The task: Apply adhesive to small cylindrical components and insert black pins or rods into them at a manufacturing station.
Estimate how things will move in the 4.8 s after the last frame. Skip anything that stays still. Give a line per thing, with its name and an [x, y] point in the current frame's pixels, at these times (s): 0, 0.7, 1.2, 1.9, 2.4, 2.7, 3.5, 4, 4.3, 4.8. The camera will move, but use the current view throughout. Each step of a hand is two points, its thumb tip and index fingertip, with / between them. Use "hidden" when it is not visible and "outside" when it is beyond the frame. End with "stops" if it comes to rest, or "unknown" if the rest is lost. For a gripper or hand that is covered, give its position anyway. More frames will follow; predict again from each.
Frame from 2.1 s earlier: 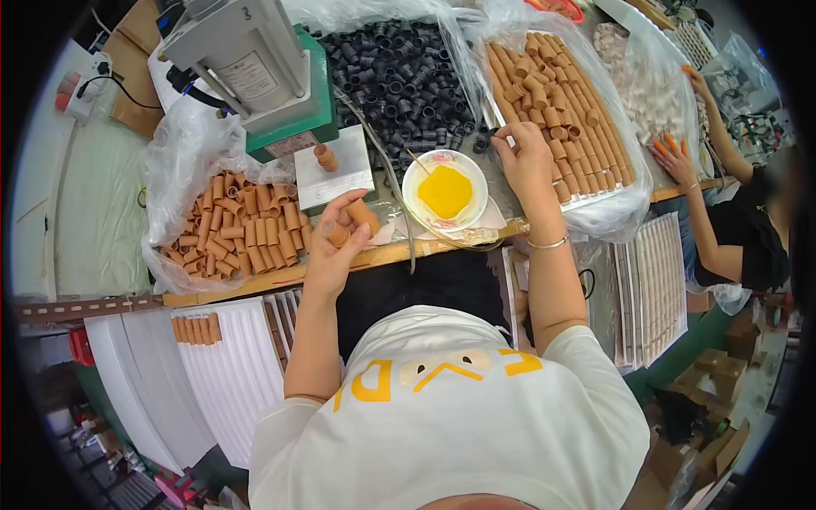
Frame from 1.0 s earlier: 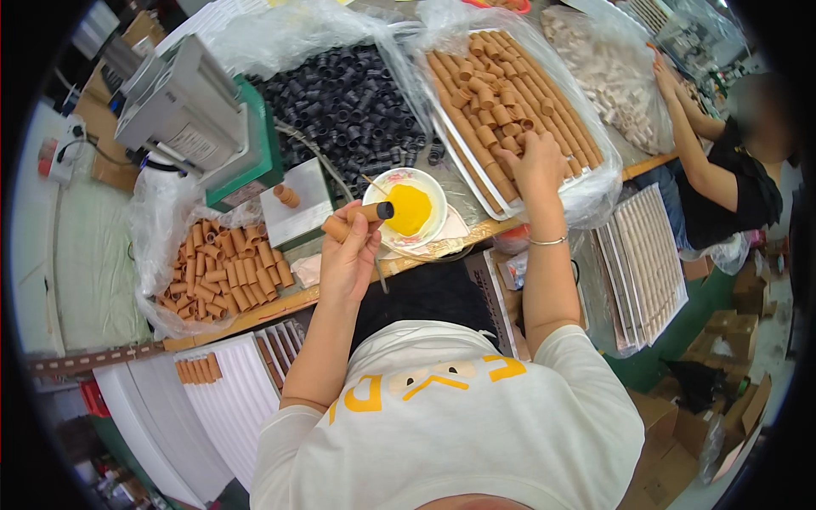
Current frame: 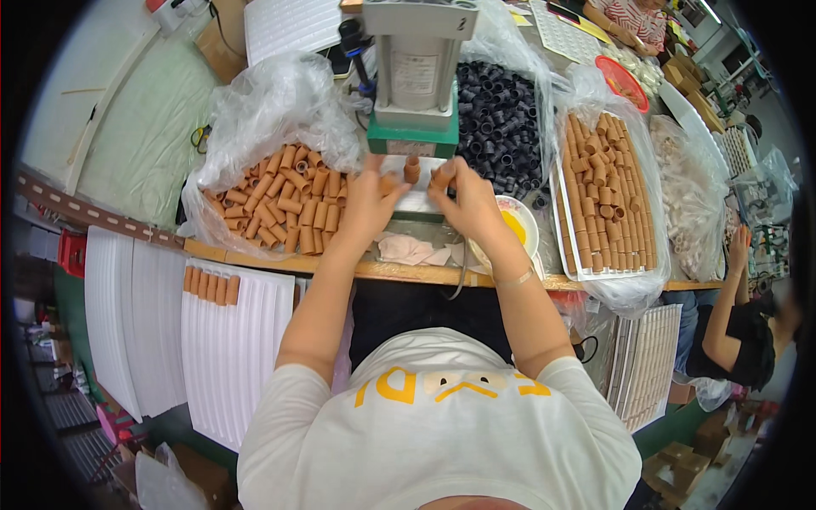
brown tube: [440, 180] [412, 171] stops
brown tube: [386, 185] [388, 244] [421, 262] [278, 236] [325, 213] [418, 232] [446, 263] [437, 258] [430, 251] [427, 266]
brown tube: [412, 168] [416, 241] [425, 252] [373, 221] [338, 200] [435, 218] [460, 246] [460, 249] [454, 247] [448, 259]
brown tube: hidden hidden hidden hidden [365, 210] [459, 222] [474, 239] [468, 243] [463, 242] [456, 243]
black plastic insert: hidden hidden hidden [540, 203] [503, 239] [506, 231] [493, 230] [469, 236] [465, 235] hidden
left hand: [407, 183]/[390, 158] [415, 256]/[417, 231] [431, 266]/[423, 236] [283, 236]/[274, 226] [355, 210]/[349, 190] [443, 219]/[447, 210] [475, 250]/[458, 230] [467, 255]/[455, 236] [462, 251]/[453, 233] [434, 261]/[442, 241]
right hand: [432, 195]/[440, 175] [434, 235]/[434, 213] [439, 241]/[455, 243] [541, 206]/[543, 204] [509, 244]/[511, 242] [512, 244]/[521, 239] [509, 234]/[504, 235] [553, 234]/[569, 227] [604, 238]/[619, 236] [464, 257]/[463, 235]

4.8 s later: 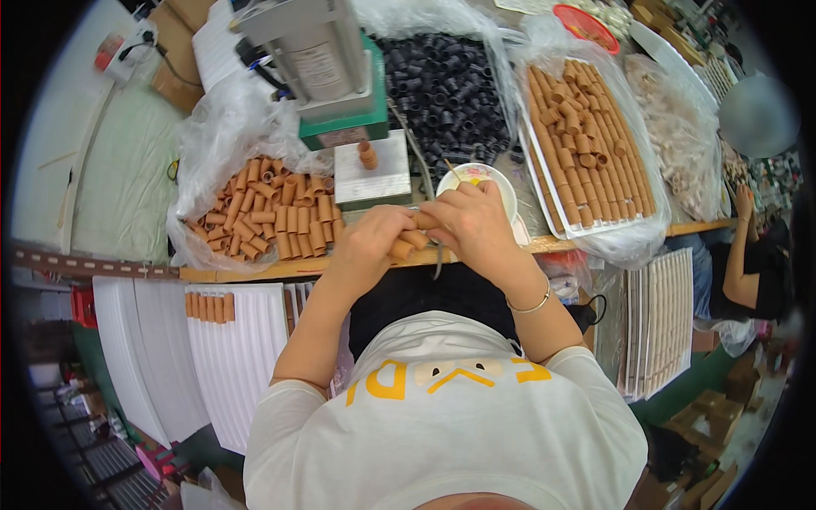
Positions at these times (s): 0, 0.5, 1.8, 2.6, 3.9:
brown tube: [399, 249] hidden [247, 321] hidden hidden
brown tube: [414, 238] hidden [244, 310] hidden hidden
brown tube: [423, 221] [382, 155] [366, 157] stops
left hand: [407, 242]/[408, 221] [369, 165]/[354, 146] [251, 314]/[244, 307] [257, 294]/[235, 285] [232, 301]/[231, 293]
right hand: [438, 233]/[430, 210] [381, 171]/[388, 145] [383, 244]/[384, 231] [456, 197]/[458, 196] [529, 166]/[533, 164]

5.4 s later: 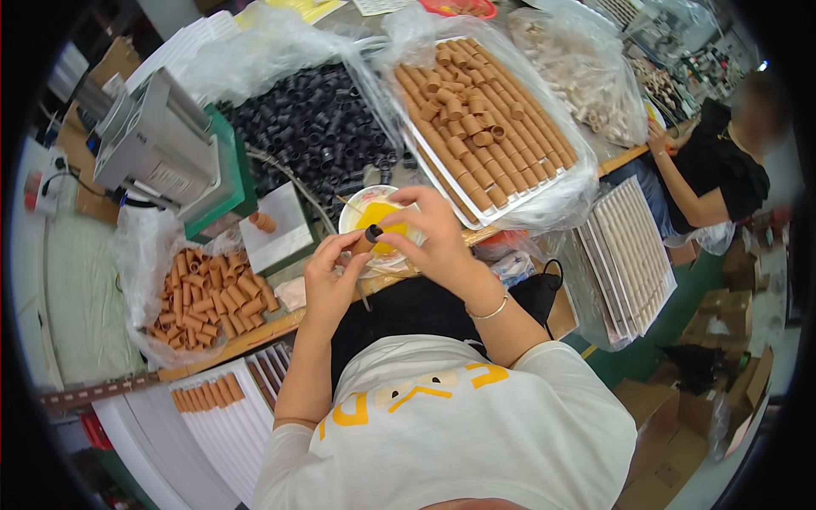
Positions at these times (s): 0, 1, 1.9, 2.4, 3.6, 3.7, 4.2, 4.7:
brown tube: [263, 222] [263, 222] [318, 277] [356, 310] hidden hidden hidden hidden
brown tube: [362, 246] [332, 273] [276, 218] [266, 221] stops
pale pink rag: [291, 293] [291, 293] [291, 293] [291, 293] [305, 288] [310, 282] [326, 282] [326, 280]
left hand: [366, 256]/[361, 235] [323, 284]/[319, 265] [259, 275]/[252, 254] [349, 311]/[340, 286] [334, 286]/[324, 281] [333, 283]/[321, 284] [288, 284]/[301, 312] [289, 285]/[296, 283]
right hand: [396, 233]/[401, 219] [350, 276]/[343, 264] [279, 233]/[287, 206] [347, 304]/[348, 288] [470, 214]/[469, 217] [467, 214]/[467, 217] [459, 222]/[461, 223] [456, 219]/[459, 222]

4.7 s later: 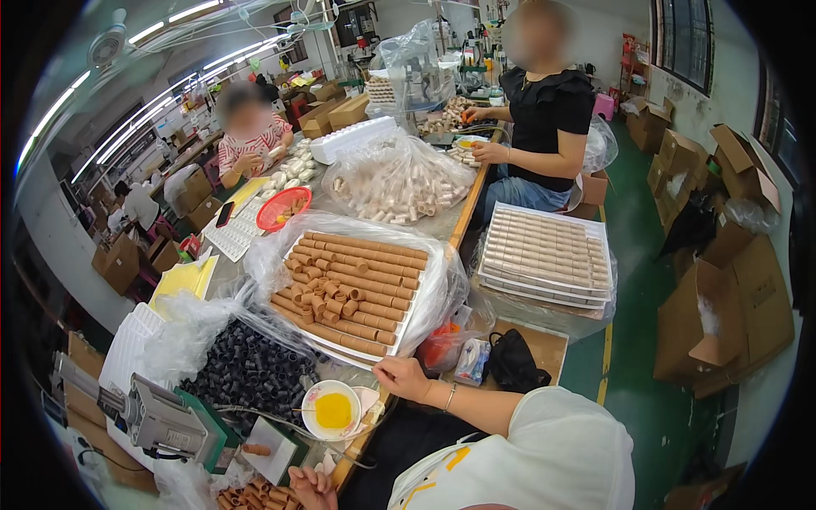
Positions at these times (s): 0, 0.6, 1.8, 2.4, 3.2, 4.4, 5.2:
left hand: [298, 481]/[305, 478] [290, 485]/[319, 487] [313, 485]/[323, 488] [309, 480]/[325, 481] [317, 485]/[329, 486] [303, 487]/[323, 493] [322, 494]/[327, 496]

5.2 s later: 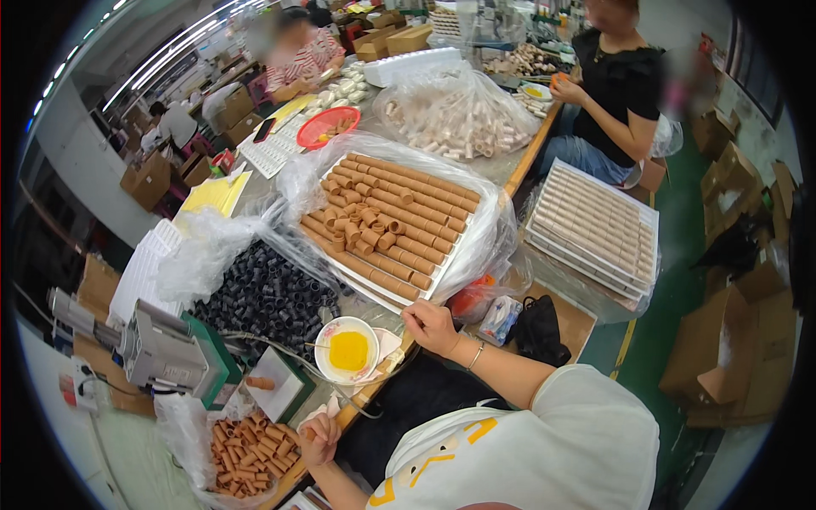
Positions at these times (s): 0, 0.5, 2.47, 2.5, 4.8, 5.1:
left hand: [321, 439]/[325, 439] [323, 435]/[332, 435] [353, 455]/[353, 452] [353, 455]/[355, 452] [273, 434]/[259, 429] [270, 434]/[261, 432]

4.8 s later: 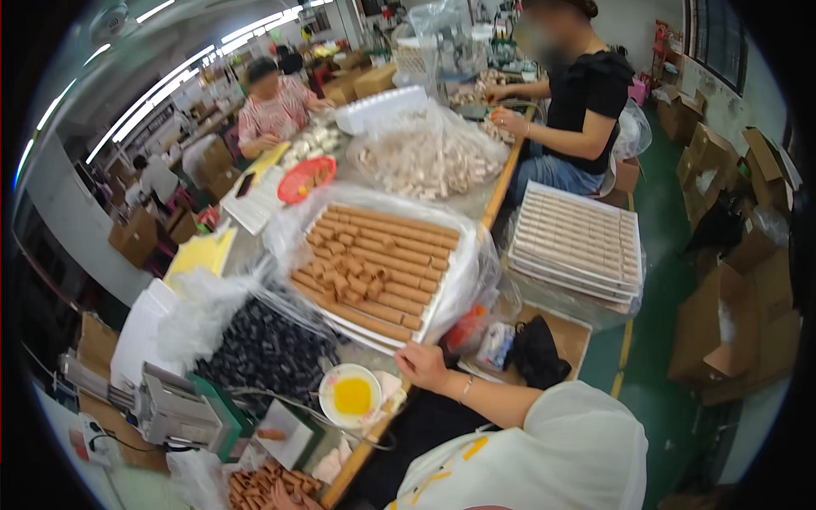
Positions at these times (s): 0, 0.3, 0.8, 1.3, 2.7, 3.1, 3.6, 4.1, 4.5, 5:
clear plastic bag: [198, 482] [198, 482] [198, 482] [198, 482] [233, 491] [199, 476] [202, 493] [200, 482] stops
pair of brown tubes: hidden hidden hidden hidden hidden hidden hidden hidden [297, 500] [319, 480]
left hand: [291, 491]/[276, 487] [288, 491]/[279, 490] [307, 493]/[294, 487] [293, 495]/[283, 490] [225, 506]/[220, 503] [215, 490]/[202, 477] [243, 482]/[237, 472] [295, 503]/[278, 494] [306, 500]/[291, 492] [329, 474]/[315, 467]
right hand: [394, 359]/[397, 359] [398, 358]/[401, 359] [401, 355]/[403, 357] [395, 366]/[398, 365] [402, 361]/[404, 361] [410, 348]/[411, 351] [400, 358]/[402, 359] [401, 355]/[408, 357] [357, 343]/[352, 339] [349, 351]/[342, 344]

